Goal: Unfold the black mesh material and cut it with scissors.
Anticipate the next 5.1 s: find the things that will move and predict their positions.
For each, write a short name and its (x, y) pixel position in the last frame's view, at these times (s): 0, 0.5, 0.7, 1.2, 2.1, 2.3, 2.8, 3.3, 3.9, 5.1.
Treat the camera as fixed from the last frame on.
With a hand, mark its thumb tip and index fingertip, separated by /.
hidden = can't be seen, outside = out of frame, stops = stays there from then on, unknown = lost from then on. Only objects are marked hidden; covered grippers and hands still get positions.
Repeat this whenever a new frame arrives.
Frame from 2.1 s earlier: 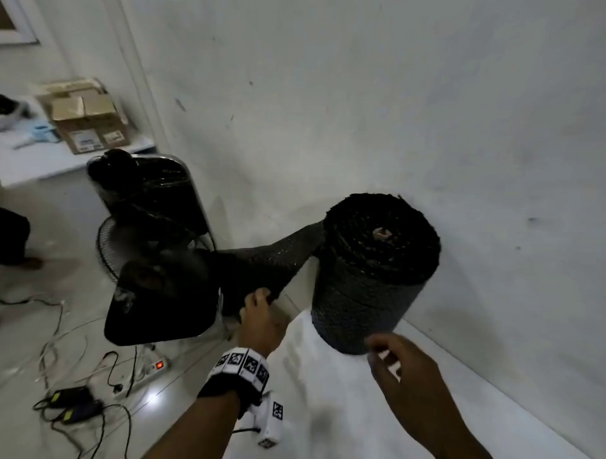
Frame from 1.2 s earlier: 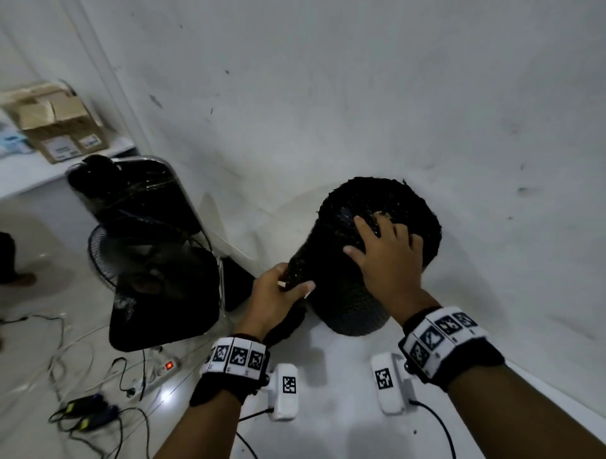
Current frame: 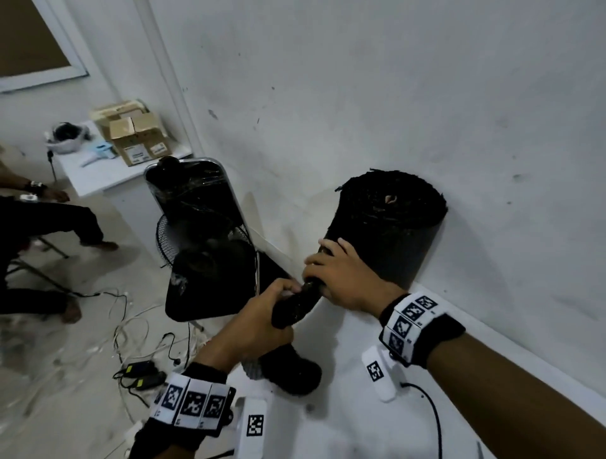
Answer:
black mesh roll: (379, 237) (381, 229) (379, 229) (380, 235) (360, 241) (355, 239) (353, 244) (355, 260) (366, 260) (374, 262)
left hand: (292, 331)/(299, 294) (240, 315)/(235, 308) (226, 291)/(225, 294) (309, 289)/(309, 270) (260, 277)/(264, 287) (242, 265)/(245, 274) (236, 281)/(238, 288) (237, 324)/(227, 326) (272, 299)/(269, 288) (350, 355)/(350, 344)
right hand: (319, 287)/(301, 273) (353, 278)/(347, 268) (337, 275)/(346, 279) (318, 276)/(308, 276) (274, 310)/(261, 316) (278, 315)/(275, 310) (349, 332)/(364, 343) (382, 360)/(392, 359) (411, 325)/(404, 320) (467, 429)/(468, 419)

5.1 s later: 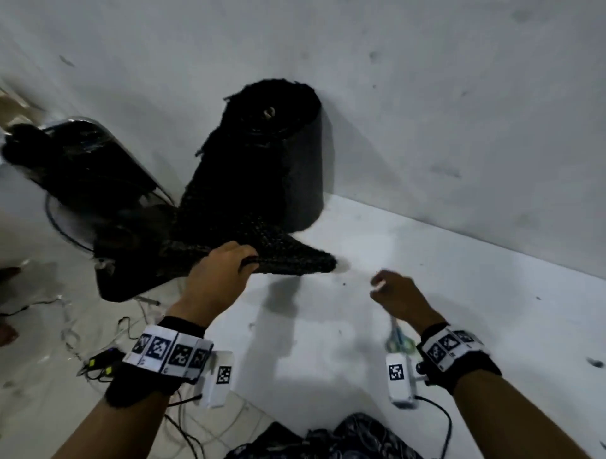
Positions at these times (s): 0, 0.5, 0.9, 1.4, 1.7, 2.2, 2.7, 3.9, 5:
black mesh roll: (256, 175) (257, 179) (246, 176) (246, 170) (248, 166) (249, 167) (249, 164) stops
blue-handled scissors: (397, 336) (398, 329) (343, 314) (311, 316) (301, 304) (295, 291) (288, 284) (271, 262) (266, 255)
left hand: (254, 265)/(255, 257) (247, 288)/(250, 276) (217, 278)/(218, 263) (203, 261)/(208, 252) (200, 253)/(206, 244) (193, 248)/(199, 238) (185, 248)/(191, 240) (188, 241)/(192, 239) (204, 242)/(208, 225)
right hand: (372, 294)/(372, 286) (399, 343)/(407, 331) (347, 328)/(344, 320) (318, 331)/(306, 323) (312, 315)/(296, 314) (304, 307)/(291, 306) (296, 296)/(282, 297) (272, 272)/(267, 274) (271, 265)/(262, 267)

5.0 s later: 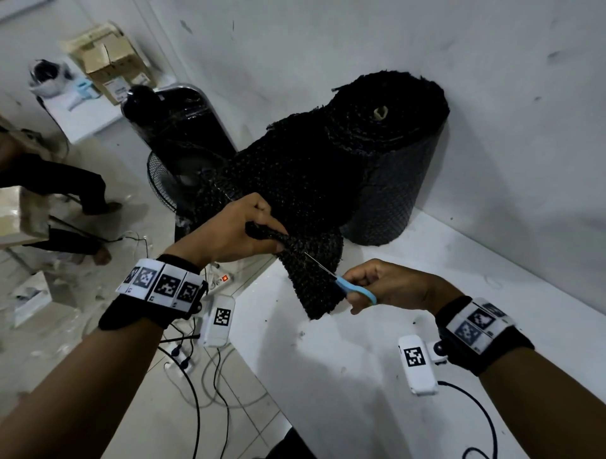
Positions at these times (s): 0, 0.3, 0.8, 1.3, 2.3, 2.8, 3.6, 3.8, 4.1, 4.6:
blue-handled scissors: (342, 281) (338, 276) (334, 271) (331, 270) (336, 267) (330, 265) (335, 265) (342, 270) stops
left hand: (280, 251)/(287, 233) (283, 251)/(286, 235) (290, 252)/(292, 239) (296, 257)/(300, 241) (302, 254)/(305, 239) (304, 259)/(310, 243) (309, 259)/(315, 242) (300, 251)/(306, 239) stops
right hand: (346, 298)/(334, 294) (342, 293)/(331, 288) (338, 287)/(331, 286) (336, 285)/(325, 282) (341, 283)/(329, 279) (334, 282)/(323, 279) (339, 278)/(326, 276) (345, 286)/(332, 283) (342, 283)/(330, 277) (349, 279)/(332, 280)

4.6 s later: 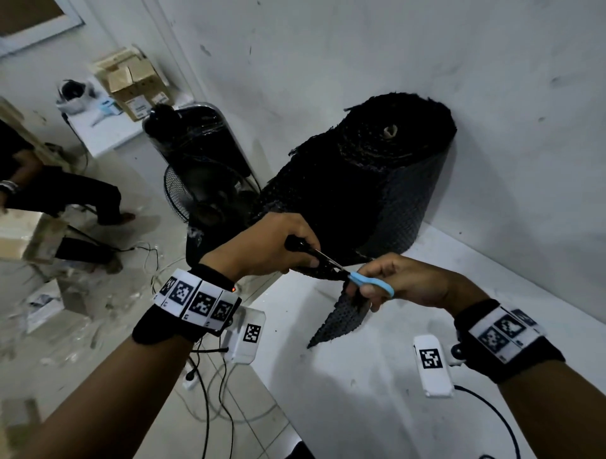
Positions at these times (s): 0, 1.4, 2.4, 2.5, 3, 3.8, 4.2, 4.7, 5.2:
blue-handled scissors: (355, 276) (360, 275) (361, 272) (359, 272) (367, 269) (359, 250) (370, 262) (370, 267) (377, 313)
left hand: (314, 263)/(318, 253) (319, 263)/(329, 246) (327, 261)/(330, 256) (328, 262)/(330, 254) (326, 250)/(328, 238) (340, 239)/(342, 252) (346, 249)/(349, 257) (350, 261)/(341, 273) (337, 313)/(347, 312)
right hand: (363, 288)/(345, 289) (363, 292)/(350, 290) (365, 283)/(347, 287) (364, 285)/(350, 287) (369, 281)/(353, 284) (368, 254)/(343, 268) (379, 262)/(353, 281) (376, 273)/(356, 285) (375, 322)/(388, 314)

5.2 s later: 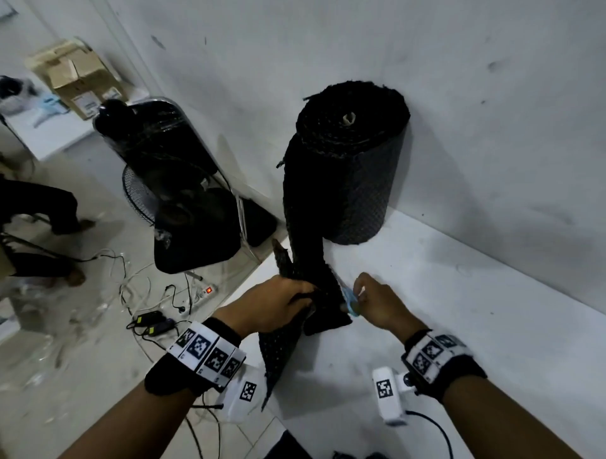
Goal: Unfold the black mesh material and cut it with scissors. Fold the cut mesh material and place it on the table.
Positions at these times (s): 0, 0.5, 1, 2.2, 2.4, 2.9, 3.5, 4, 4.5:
blue-handled scissors: (348, 296) (346, 324) (352, 333) (361, 335) stops
black mesh piece: (280, 341) (279, 340) (278, 349) (533, 388) (560, 419) (563, 447) (579, 412) outside outside
left hand: (308, 299)/(318, 297) (292, 297)/(307, 280) (293, 323)/(304, 304) (466, 334)/(435, 281) (497, 365)/(480, 316) (500, 382)/(514, 350) (552, 324)/(520, 294) (559, 334)/(597, 324) outside
right hand: (347, 305)/(359, 296) (356, 331)/(359, 324) (360, 343)/(364, 339) (597, 436)/(589, 391) outside outside outside outside outside

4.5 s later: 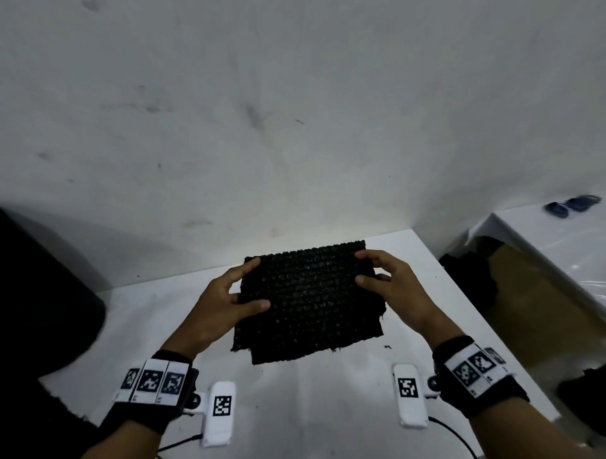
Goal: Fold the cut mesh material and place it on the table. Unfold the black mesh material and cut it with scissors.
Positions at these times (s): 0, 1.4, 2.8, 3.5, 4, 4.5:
black mesh roll: (38, 308) (38, 308) (38, 308) (38, 308) (38, 308) (48, 268)
black mesh piece: (311, 301) (386, 249) (385, 251) (385, 251) hidden hidden
left hand: (270, 306)/(262, 258) (389, 255)/(374, 242) (383, 262)/(366, 237) (234, 319)/(207, 297) outside outside
right hand: (358, 281)/(357, 257) (398, 248)/(399, 233) (386, 255)/(385, 236) (260, 308)/(253, 282) (41, 414)/(34, 399) outside

